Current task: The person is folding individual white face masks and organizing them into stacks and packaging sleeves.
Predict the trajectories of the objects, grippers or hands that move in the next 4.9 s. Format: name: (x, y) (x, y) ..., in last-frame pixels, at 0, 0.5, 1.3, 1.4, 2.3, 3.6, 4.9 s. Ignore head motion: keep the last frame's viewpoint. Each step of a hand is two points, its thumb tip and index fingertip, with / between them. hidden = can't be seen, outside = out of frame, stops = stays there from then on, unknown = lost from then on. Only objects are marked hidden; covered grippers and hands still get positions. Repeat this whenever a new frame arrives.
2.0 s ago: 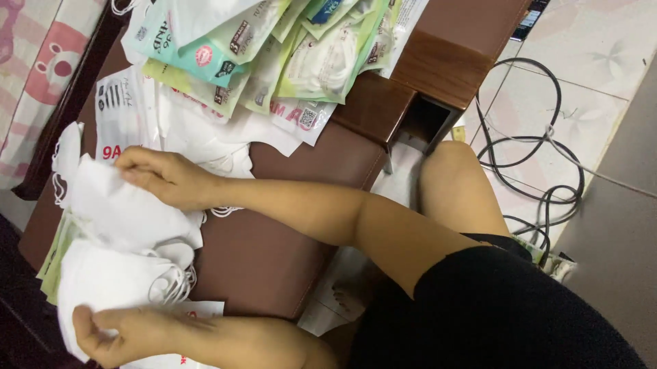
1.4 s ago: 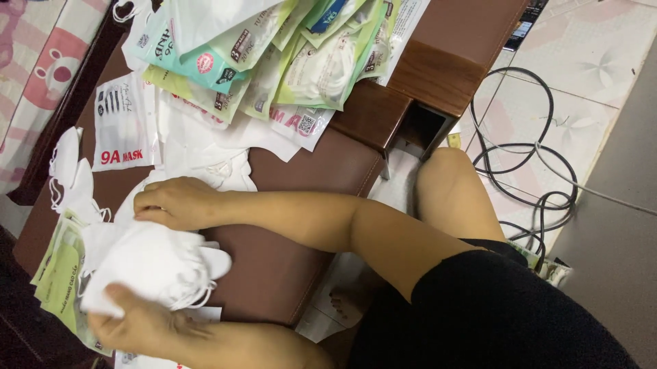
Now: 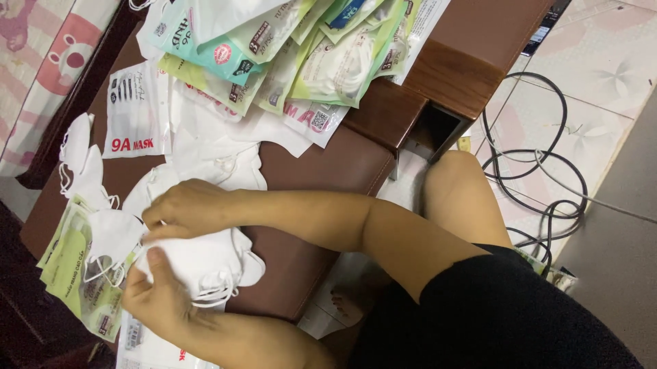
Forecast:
stack of white face masks: (195, 264) (139, 262) (155, 265) (153, 270) (108, 282) (134, 249) (58, 292)
white face mask: hidden (176, 189) (157, 211) (153, 218) hidden hidden hidden
left hand: (154, 253)/(152, 249) (108, 290)/(67, 294) (83, 291)/(104, 260) (83, 293)/(109, 256) (69, 332)/(63, 318) (114, 267)/(112, 263) (49, 328)/(36, 338)
right hand: (150, 239)/(165, 232) (196, 179)/(196, 180) (146, 177)/(144, 170) (140, 182)/(144, 180) (198, 215)/(176, 209) (154, 217)/(141, 209) (187, 209)/(180, 205)

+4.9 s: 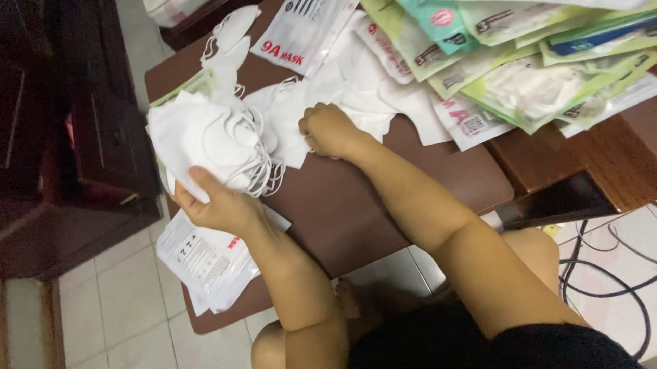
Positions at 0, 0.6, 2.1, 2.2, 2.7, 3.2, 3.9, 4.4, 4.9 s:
stack of white face masks: (210, 141) (230, 142) (310, 177) (312, 179) (296, 177) (292, 161) (295, 158) (273, 124) (275, 130)
white face mask: (298, 128) (302, 128) (314, 155) (314, 161) hidden hidden hidden hidden hidden
left hand: (193, 164)/(178, 165) (209, 158)/(194, 157) (265, 151)/(270, 144) (275, 152)/(279, 144) (256, 155)/(254, 150) (306, 187)/(251, 136) (310, 188)/(254, 131) (250, 137)/(271, 127) (256, 139)/(275, 127)
right hand: (309, 139)/(304, 133) (312, 139)/(304, 136) (312, 132)/(313, 120) (308, 138)/(308, 125) (296, 183)/(266, 107) (314, 166)/(306, 145) (308, 156)/(304, 140) (307, 116)/(302, 96) (303, 126)/(302, 68)

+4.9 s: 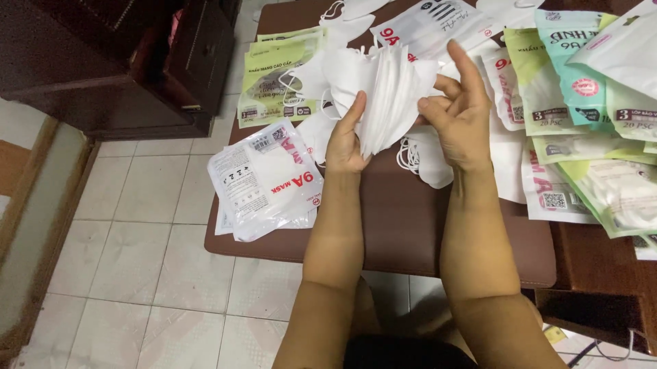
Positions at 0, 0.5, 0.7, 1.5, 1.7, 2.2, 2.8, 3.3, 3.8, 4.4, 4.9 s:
right hand: (421, 106)/(453, 48) (413, 106)/(420, 88) (417, 102)/(421, 88) (425, 103)/(419, 91) (411, 108)/(416, 89) (419, 100)/(412, 90) (412, 107)/(413, 79) (400, 118)/(410, 85) (397, 117)/(407, 90) (418, 109)/(406, 94) (417, 107)/(429, 63)

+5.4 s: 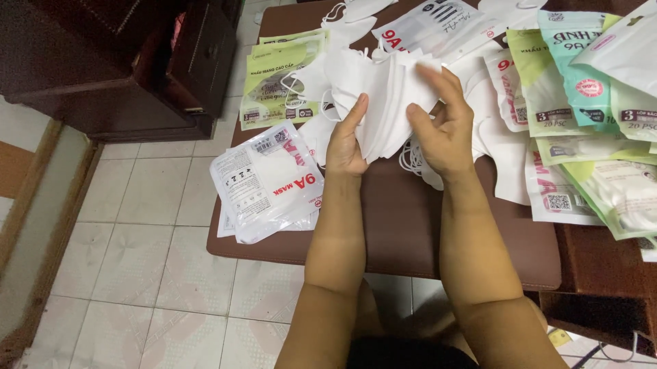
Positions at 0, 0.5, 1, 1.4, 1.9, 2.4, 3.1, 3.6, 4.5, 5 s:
stack of white face masks: (388, 100) (388, 100) (386, 101) (424, 91) (479, 68) (410, 90) (409, 91) (439, 73) (450, 70) (448, 76)
light green mask packaging sleeve: (277, 89) (277, 89) (277, 89) (277, 89) (277, 89) (277, 89) (275, 94) (309, 66) (324, 130) (319, 128)
small bunch of white face masks: hidden hidden hidden (385, 90) (342, 132) (349, 128) stops
left hand: (362, 102)/(376, 97) (363, 102)/(374, 97) (364, 99)/(367, 94) (389, 114)/(377, 101) (391, 121)/(375, 95) (314, 100)/(310, 88) (260, 106)/(240, 96) (295, 18)/outside (382, 135)/(362, 127) (351, 130)/(353, 122)
right hand: (412, 115)/(419, 73) (410, 115)/(420, 67) (401, 108)/(413, 81) (413, 97)/(446, 62) (495, 85)/(515, 81) (431, 102)/(434, 78) (425, 101)/(437, 77) (459, 92)/(474, 66) (468, 84)/(486, 59) (471, 87)/(488, 61)

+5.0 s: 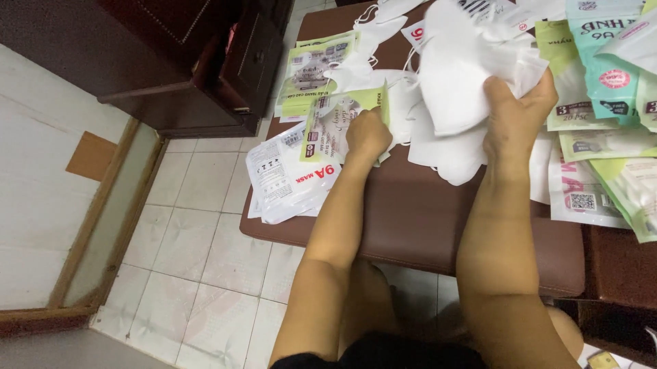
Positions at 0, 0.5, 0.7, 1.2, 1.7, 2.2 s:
stack of white face masks: (472, 72) (395, 174) (395, 179) (399, 108) (407, 120) (402, 116)
light green mask packaging sleeve: (345, 125) (372, 107) (360, 99) (367, 86) (374, 75) (345, 57)
left hand: (377, 128)/(380, 120) (369, 116)/(377, 108) (339, 92)/(342, 78) (356, 97)/(352, 92) (374, 102)/(377, 84) (388, 95)/(396, 80)
right hand: (496, 83)/(514, 55) (407, 159)/(379, 118) (402, 165)/(381, 138) (424, 109)/(436, 72) (419, 109)/(419, 78) (402, 104)/(406, 83)

